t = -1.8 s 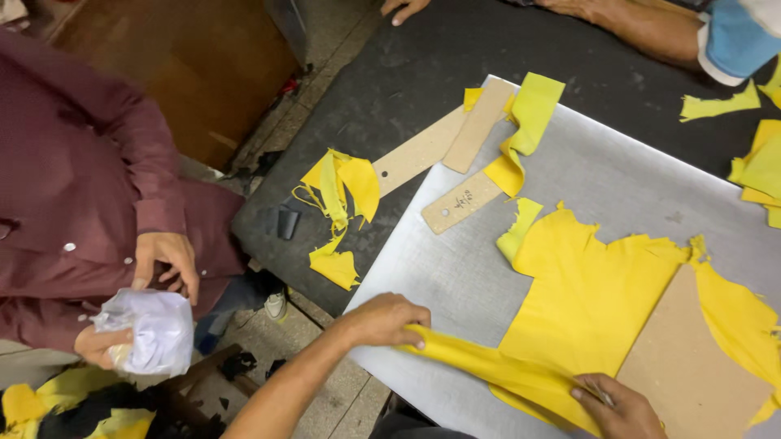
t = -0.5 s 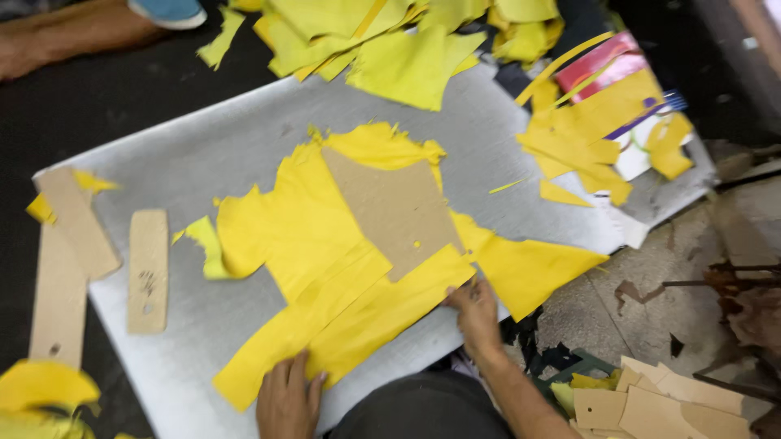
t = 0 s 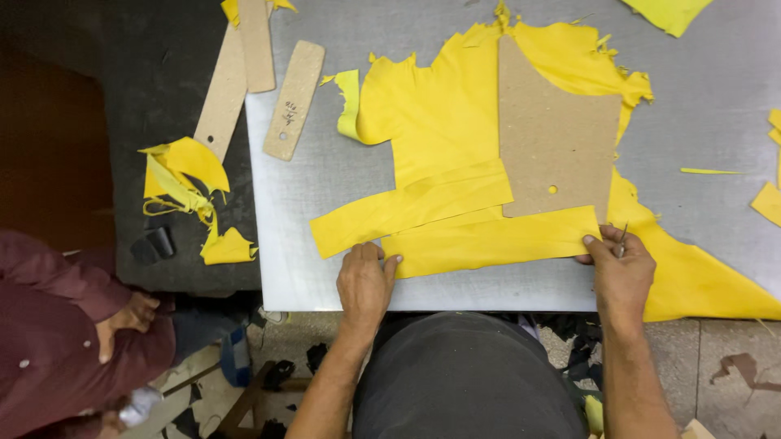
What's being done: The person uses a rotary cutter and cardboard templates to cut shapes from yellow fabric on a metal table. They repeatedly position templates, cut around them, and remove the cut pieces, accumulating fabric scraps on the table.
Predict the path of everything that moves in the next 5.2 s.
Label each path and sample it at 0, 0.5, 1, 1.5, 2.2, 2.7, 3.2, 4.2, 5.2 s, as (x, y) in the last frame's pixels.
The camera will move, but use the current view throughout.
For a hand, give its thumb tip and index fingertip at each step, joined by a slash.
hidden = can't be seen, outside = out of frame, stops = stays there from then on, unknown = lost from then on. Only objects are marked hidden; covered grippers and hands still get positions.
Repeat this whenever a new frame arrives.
long rectangular cardboard template: (222, 98) (222, 98) (222, 98) (222, 98) (222, 98) (222, 98) (235, 82) (470, 158) (475, 143)
metal cutting knife: (621, 241) (575, 250) (573, 226) (543, 215) (577, 187) (597, 201) (599, 204) (593, 199) (596, 196)
yellow fabric strip: (488, 243) (463, 265) (453, 266) (421, 223) (371, 227) (321, 220) stops
yellow fabric strip: (412, 207) (412, 207) (412, 207) (412, 207) (369, 215) (324, 217) (311, 216) stops
left hand: (398, 259)/(381, 256) (373, 279)/(361, 271) (364, 270)/(346, 268) (340, 248)/(332, 251) (293, 268)/(285, 269) (281, 225)/(281, 212) (237, 132)/(212, 110) (460, 205)/(459, 183) (456, 204)/(453, 158)
right hand: (590, 238)/(601, 231) (563, 255)/(578, 252) (557, 237)/(577, 229) (524, 220)/(541, 216) (556, 200)/(589, 172) (576, 223)/(616, 196) (577, 224)/(617, 198) (566, 218)/(611, 191) (570, 217)/(614, 191)

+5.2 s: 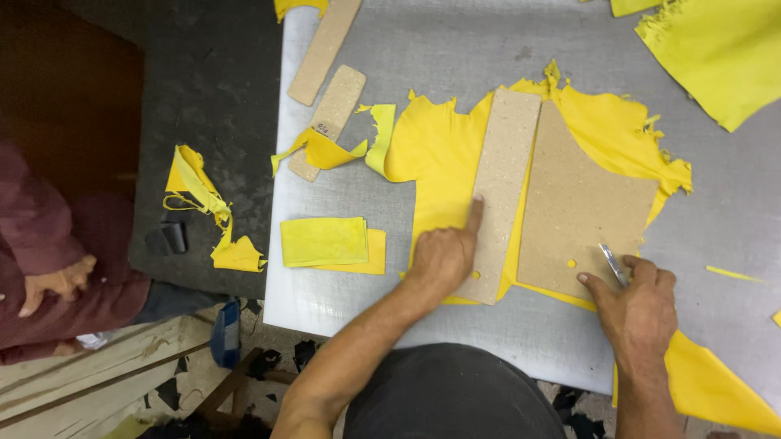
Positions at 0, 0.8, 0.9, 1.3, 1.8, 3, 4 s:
large curved cardboard template: (578, 213) (578, 213) (578, 213) (562, 224) stops
metal cutting knife: (613, 265) (685, 319) (661, 332) (621, 287) (610, 260) (605, 340) (559, 332)
left hand: (470, 247)/(475, 200) (529, 246)/(536, 210) (568, 243)/(572, 184) (549, 274)/(572, 202) (567, 290)/(588, 223) (526, 243)/(533, 168) (519, 247)/(529, 171)
right hand: (582, 280)/(632, 262) (665, 308)/(683, 302) (648, 319)/(662, 308) (614, 289)/(638, 276) (615, 256)/(621, 265) (595, 327)/(604, 310) (571, 327)/(579, 312)

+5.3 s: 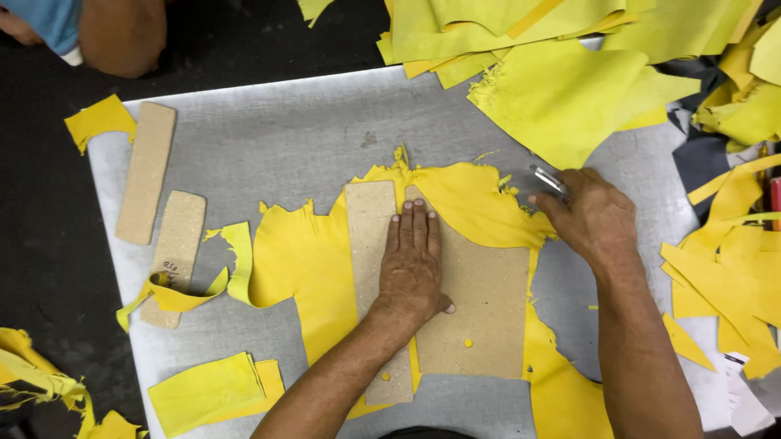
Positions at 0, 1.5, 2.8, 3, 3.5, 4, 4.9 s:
metal cutting knife: (550, 182) (459, 177) (534, 262) (527, 260) (521, 404) (422, 213) (437, 387)
left hand: (450, 311)/(429, 212) (458, 314)/(433, 213) (450, 271)/(488, 237) (458, 328)/(475, 244) (457, 321)/(477, 245) (469, 270)/(480, 231) (481, 252)/(494, 217)
right hand: (532, 200)/(554, 184) (480, 192)/(459, 175) (524, 279)/(530, 260) (525, 267)/(530, 249) (512, 419)/(522, 403) (417, 224)/(428, 209) (434, 399)/(438, 384)

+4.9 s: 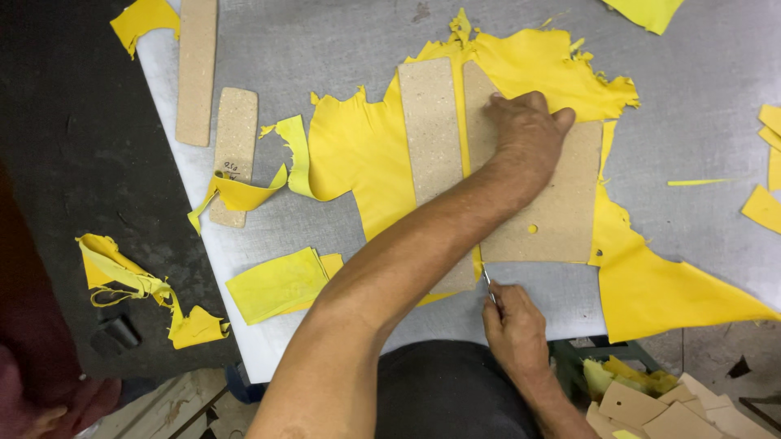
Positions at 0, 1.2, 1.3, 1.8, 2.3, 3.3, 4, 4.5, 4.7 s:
large curved cardboard template: (537, 183) (537, 183) (535, 190) (553, 187) outside hidden hidden hidden hidden
metal cutting knife: (492, 290) (536, 280) (547, 261) (544, 234) (761, 286) hidden (522, 166) (617, 152) (675, 139)
lime-yellow curved fabric panel: (644, 12) (644, 12) (644, 12) (644, 12) outside (523, 177) (532, 208) (616, 184) (644, 154)
yellow curved fabric panel: hidden hidden hidden hidden (476, 190) (476, 190) (473, 119) (591, 213) (636, 198)
left hand: (535, 153)/(551, 113) (496, 207)/(494, 155) (499, 215)/(495, 171) (498, 214)/(496, 172) (505, 20)/outside (501, 219)/(492, 174) (486, 200)/(471, 147) (477, 131)/(483, 116) (507, 124)/(499, 100)
right hand: (489, 301)/(492, 287) (535, 281)/(562, 246) (511, 262)/(534, 234) (533, 235)/(572, 201) (715, 250)/(720, 246) unknown

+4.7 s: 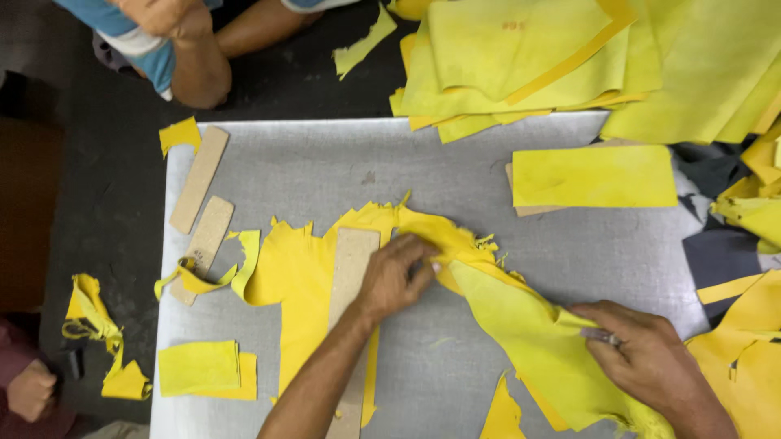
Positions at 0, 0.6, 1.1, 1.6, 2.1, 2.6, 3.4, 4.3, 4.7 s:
long rectangular cardboard template: (349, 329) (349, 329) (349, 329) (342, 334) (364, 325) (363, 325) (364, 329) (375, 330) (374, 326)
metal cutting knife: (600, 337) (544, 361) (502, 380) (435, 420) (364, 327) (356, 347) (355, 342) (355, 332) (354, 324)
ragged yellow fabric sheet: (305, 287) (305, 287) (305, 287) (305, 287) (334, 299) (332, 294) (317, 296) (330, 300) (326, 309)
lime-yellow curved fabric panel: (549, 348) (527, 58) (448, 103) stops
yellow curved fabric panel: (541, 388) (564, 122) (502, 127) stops
left hand: (440, 277)/(439, 253) (436, 92)/(399, 52) (284, 358)/(279, 339) (366, 336)/(365, 280) (410, 216)/(412, 192) (411, 220)/(420, 200) (436, 184)/(439, 169) (418, 199)/(407, 194) (388, 172)/(392, 146)
right hand: (585, 337)/(570, 306) (594, 32)/(609, 16) (489, 380)/(487, 363) (426, 414)/(426, 397) (370, 330)/(379, 302) (366, 332)/(377, 313) (362, 334)/(374, 316) (370, 318)/(378, 309) (369, 310)/(379, 291)

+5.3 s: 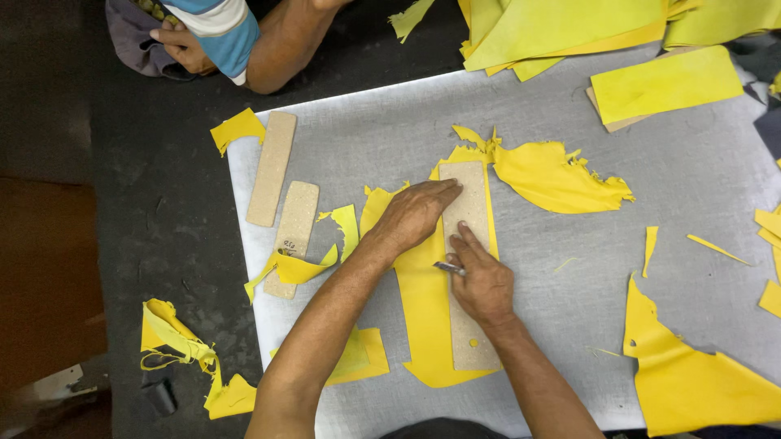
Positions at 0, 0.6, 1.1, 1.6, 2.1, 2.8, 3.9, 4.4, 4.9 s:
metal cutting knife: (450, 268) (509, 390) (499, 381) (505, 380) (552, 379) (542, 322) (509, 186) (510, 277) (521, 358)
left hand: (440, 205)/(458, 186) (471, 275)/(459, 190) (477, 274)/(463, 190) (479, 275)/(468, 188) (474, 275)/(463, 188) (484, 280)/(469, 194) (487, 287)/(478, 190) (487, 281)/(477, 185) (494, 235)/(486, 184)
right hand: (460, 259)/(460, 238) (512, 381)/(510, 360) (503, 372)/(501, 351) (503, 369)/(505, 350) (538, 362)/(538, 348) (537, 331)/(539, 303) (514, 197)/(516, 181) (507, 284)/(511, 269) (515, 368)/(521, 351)

